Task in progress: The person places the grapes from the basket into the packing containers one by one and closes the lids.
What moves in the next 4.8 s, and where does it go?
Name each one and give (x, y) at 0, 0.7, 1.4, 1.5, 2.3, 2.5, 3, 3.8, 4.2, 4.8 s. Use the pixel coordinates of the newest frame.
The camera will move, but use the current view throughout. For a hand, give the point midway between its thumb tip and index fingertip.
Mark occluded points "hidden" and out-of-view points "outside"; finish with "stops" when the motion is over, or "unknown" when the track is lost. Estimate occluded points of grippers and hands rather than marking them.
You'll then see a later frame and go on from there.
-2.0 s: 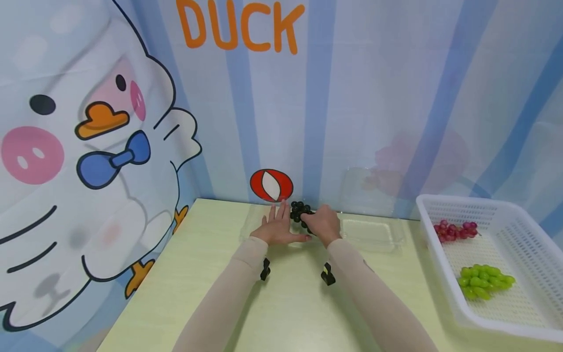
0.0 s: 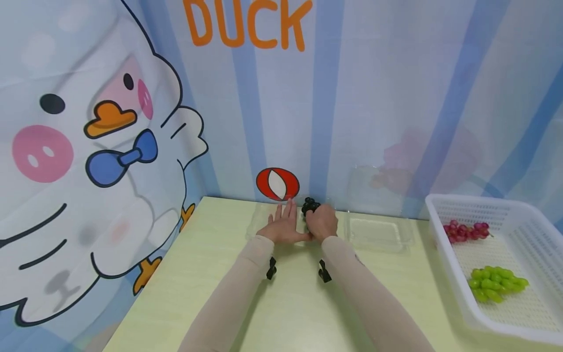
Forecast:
bunch of black grapes: (311, 207) (305, 211) (304, 216) stops

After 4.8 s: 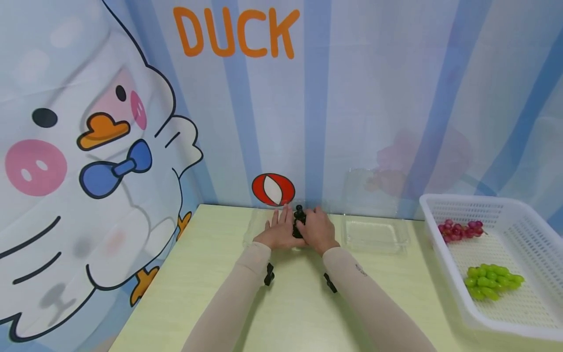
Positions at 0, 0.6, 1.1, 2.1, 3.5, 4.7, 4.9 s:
right hand: (299, 215) (298, 216) (300, 216) (314, 211) (353, 199) (388, 194) (393, 193)

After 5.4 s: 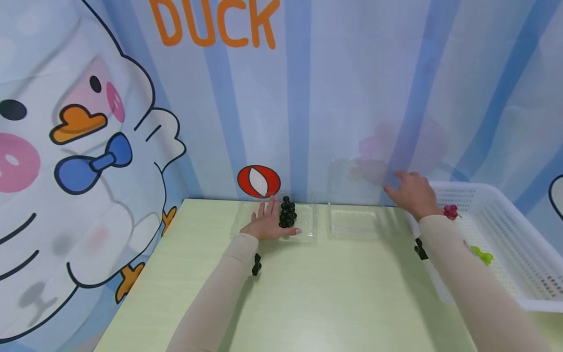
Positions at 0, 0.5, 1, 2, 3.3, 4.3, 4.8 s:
bunch of red grapes: (449, 212) (449, 212) (449, 212) (449, 212) (449, 212) (449, 212) (433, 211)
right hand: (380, 180) (385, 176) (396, 177) (410, 194) (417, 208) unknown

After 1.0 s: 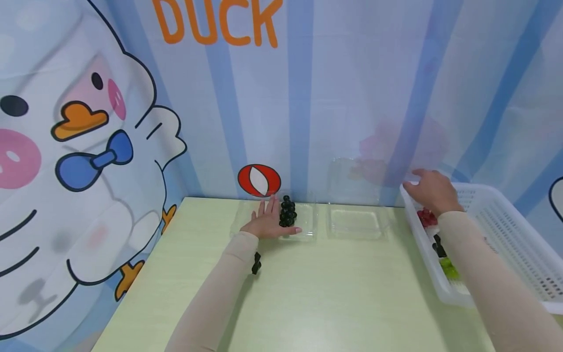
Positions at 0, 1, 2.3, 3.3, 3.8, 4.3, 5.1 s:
right hand: (396, 177) (410, 195) (417, 208) unknown

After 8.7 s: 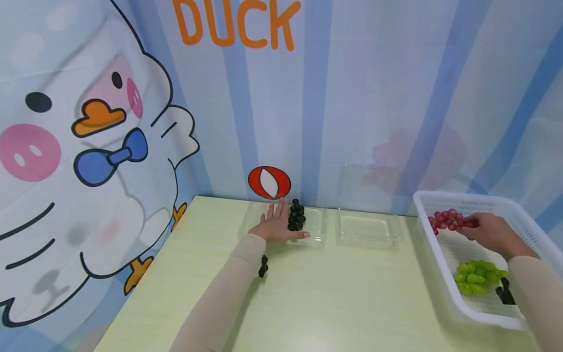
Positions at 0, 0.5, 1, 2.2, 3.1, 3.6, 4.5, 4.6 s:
bunch of red grapes: hidden hidden hidden (457, 178) (447, 173) (438, 172) (429, 173) (427, 173)

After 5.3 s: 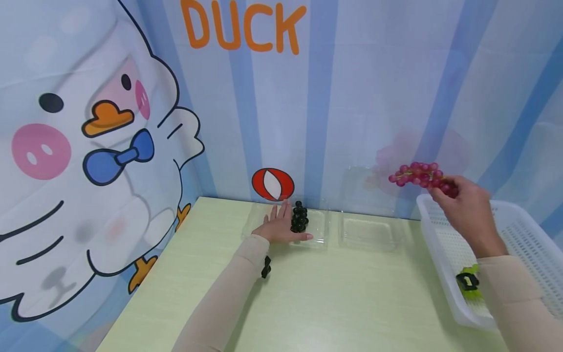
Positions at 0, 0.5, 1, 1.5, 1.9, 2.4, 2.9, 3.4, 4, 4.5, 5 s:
bunch of red grapes: (422, 177) (412, 178) (401, 182) (391, 186) (383, 190) (374, 191) (365, 194) (355, 198) (344, 201) (334, 204) (329, 204)
right hand: (421, 185) (413, 187) (404, 190) (395, 193) (386, 195) (378, 196) (368, 198) (359, 203) (348, 209) (338, 215) (333, 214)

